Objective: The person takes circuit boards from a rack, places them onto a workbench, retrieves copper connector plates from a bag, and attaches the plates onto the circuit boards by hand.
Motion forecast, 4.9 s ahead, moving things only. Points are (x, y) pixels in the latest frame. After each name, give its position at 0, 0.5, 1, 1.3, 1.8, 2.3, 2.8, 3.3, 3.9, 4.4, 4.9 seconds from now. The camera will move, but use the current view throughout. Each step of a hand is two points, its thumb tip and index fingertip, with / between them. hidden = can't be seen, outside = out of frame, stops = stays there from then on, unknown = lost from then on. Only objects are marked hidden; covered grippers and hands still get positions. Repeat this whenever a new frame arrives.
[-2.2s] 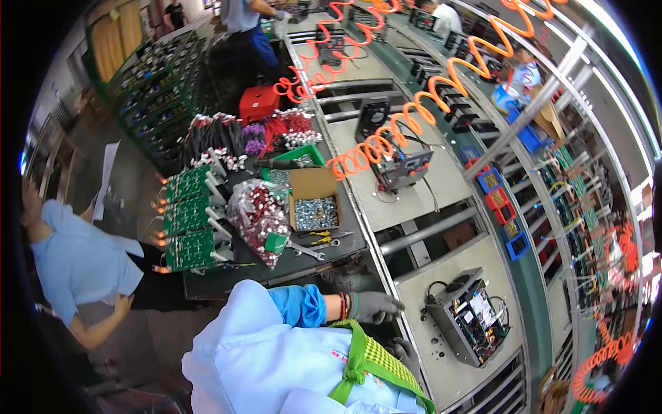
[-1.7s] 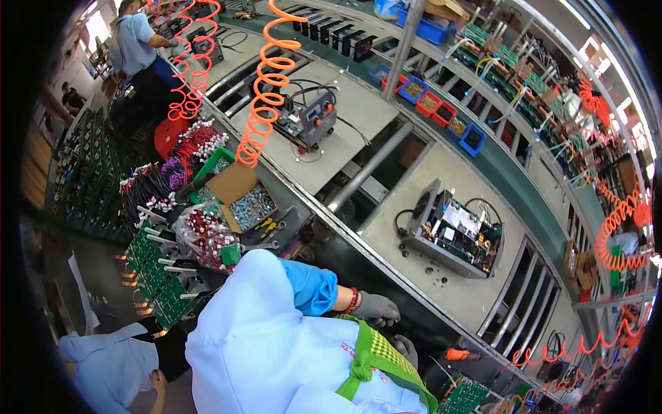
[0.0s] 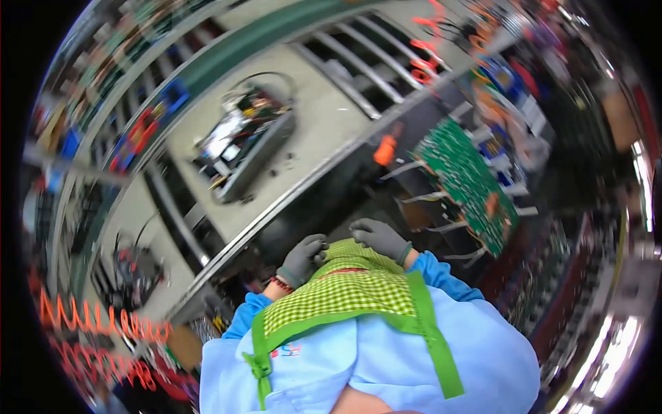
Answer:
copper connector plate: hidden hidden hidden (503, 239) (506, 239) (505, 213) (452, 191) (435, 189) (428, 157) (425, 162) (408, 166)
left hand: (318, 241)/(324, 236) (406, 184)/(409, 186) (411, 156)/(412, 157) (402, 144)/(404, 149) (405, 157)/(408, 158) (410, 145)/(411, 147) (417, 160)/(416, 164) (420, 161)/(418, 167) (421, 160)/(422, 169) (420, 162)/(423, 168) (411, 162)/(412, 166)
right hand: (357, 235)/(353, 231) (495, 224)/(495, 219) (502, 230)/(504, 227) (512, 249)/(515, 249) (503, 248)/(509, 248) (504, 221)/(505, 224) (459, 205)/(457, 204) (443, 202)/(442, 201) (433, 168)/(434, 166) (433, 168)/(436, 163) (537, 199)/(538, 196)

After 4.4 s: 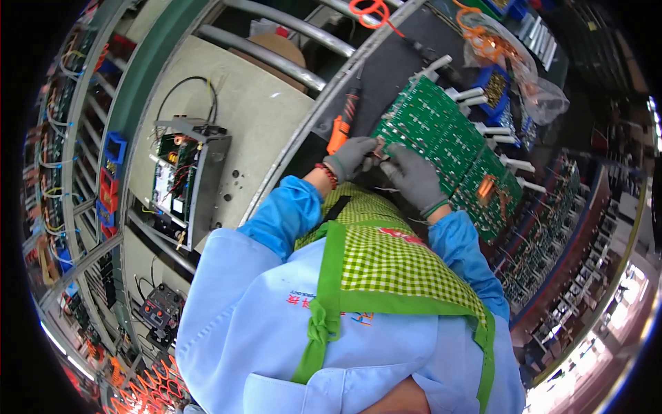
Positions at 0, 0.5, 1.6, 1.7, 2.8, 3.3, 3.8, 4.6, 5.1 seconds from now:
copper connector plate: (379, 149) (362, 148) (354, 149) (354, 150) (355, 150) (363, 146) hidden hidden hidden
left hand: (376, 142)/(381, 149) (365, 142)/(367, 146) (360, 140)/(360, 144) (359, 140)/(359, 145) (357, 140)/(360, 144) (367, 146)/(367, 148) (390, 146)/(392, 137) (395, 137)/(393, 131) (392, 142)/(389, 133)
right hand: (387, 165)/(392, 152) (546, 150)/(548, 145) (532, 132)/(533, 131) (531, 128)/(532, 127) (515, 149)/(513, 140) (506, 117)/(502, 105) (381, 139)/(381, 133) (389, 136)/(386, 127) (389, 139)/(388, 131)

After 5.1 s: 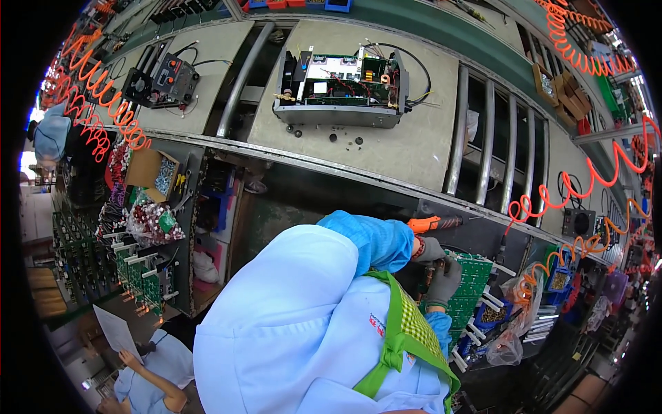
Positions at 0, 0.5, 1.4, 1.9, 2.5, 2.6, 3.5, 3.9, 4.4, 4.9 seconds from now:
copper connector plate: hidden hidden hidden hidden hidden hidden (441, 259) (447, 243) stops
left hand: (429, 264)/(434, 258) (429, 263)/(433, 260) (428, 264)/(434, 262) (428, 261)/(433, 258) (433, 246)/(427, 251) (433, 246)/(427, 251) (437, 246)/(432, 252) (446, 233)/(440, 235) (410, 221)/(412, 225) (418, 258)/(415, 267)
right hand: (441, 263)/(446, 260) (443, 261)/(448, 261) (442, 265)/(447, 261) (439, 261)/(442, 258) (433, 257)/(439, 257) (431, 257)/(436, 257) (435, 264)/(437, 267) (440, 342)/(444, 341) (426, 354)/(435, 352) (424, 343)/(431, 339)

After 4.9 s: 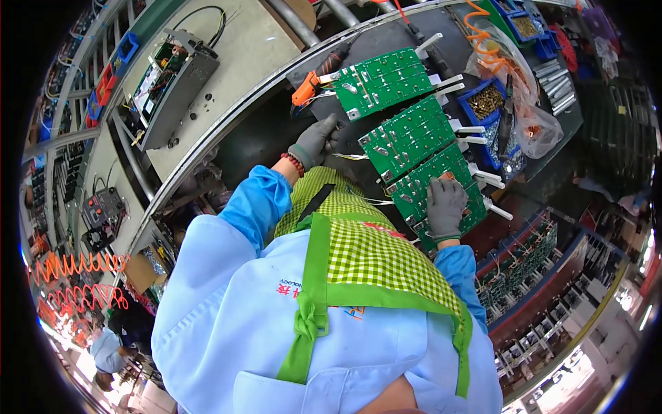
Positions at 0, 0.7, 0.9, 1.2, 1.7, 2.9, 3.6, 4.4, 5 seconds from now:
copper connector plate: (447, 178) (438, 171) (431, 168) (432, 171) (436, 167) (371, 124) hidden hidden (335, 124)
left hand: (332, 118)/(341, 127) (343, 122)/(348, 123) (345, 120)/(351, 122) (352, 121)/(360, 123) (353, 118)/(362, 119) (364, 131)/(368, 122) (384, 127)/(390, 117) (348, 126)/(355, 126) (341, 116)/(344, 120)
right hand: (431, 190)/(435, 180) (446, 180)/(453, 167) (428, 177)/(436, 164) (432, 170)/(437, 165) (433, 163)/(438, 160) (371, 129)/(376, 124) (370, 123)/(378, 115) (523, 144)/(529, 140) (515, 178)/(517, 172)

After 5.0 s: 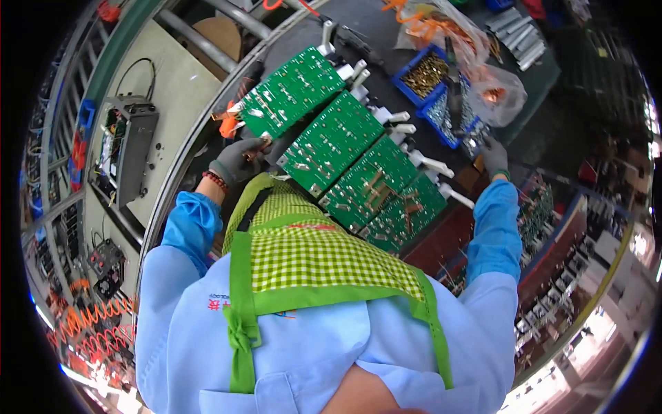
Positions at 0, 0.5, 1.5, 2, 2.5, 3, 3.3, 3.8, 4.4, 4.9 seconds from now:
copper connector plate: (255, 150) (253, 150) (259, 149) (261, 150) (274, 143) (277, 141) (280, 140) (277, 142) (280, 139) hidden
left hand: (259, 140)/(264, 142) (255, 143)/(262, 147) (259, 140)/(265, 147) (263, 140)/(269, 145) (273, 135)/(279, 141) (275, 135)/(279, 141) (278, 136)/(282, 142) (276, 132)/(279, 143) (275, 127)/(281, 139) (270, 127)/(280, 145)
right hand: (481, 145)/(484, 137) (476, 133)/(480, 129) (465, 106)/(468, 97) (477, 112)/(480, 106) (301, 122)/(302, 116) (278, 134)/(280, 128) (279, 132)/(282, 126) (280, 133)/(283, 127) (276, 139)/(276, 131) (275, 135)/(280, 127)

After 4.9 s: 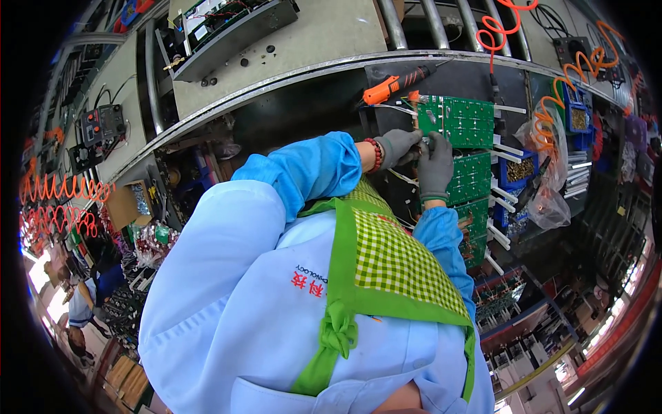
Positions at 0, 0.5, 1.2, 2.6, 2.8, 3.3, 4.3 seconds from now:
left hand: (422, 132)/(421, 152) (422, 132)/(422, 150) (423, 131)/(421, 151) (392, 141)/(394, 150) (384, 150)/(387, 157) (399, 155)/(399, 163) (409, 156)/(408, 159)
right hand: (423, 142)/(429, 139) (424, 145)/(429, 140) (424, 144)/(430, 142) (474, 225)/(477, 225) (470, 243)/(474, 242) (473, 229)/(479, 227) (456, 266)/(459, 269)

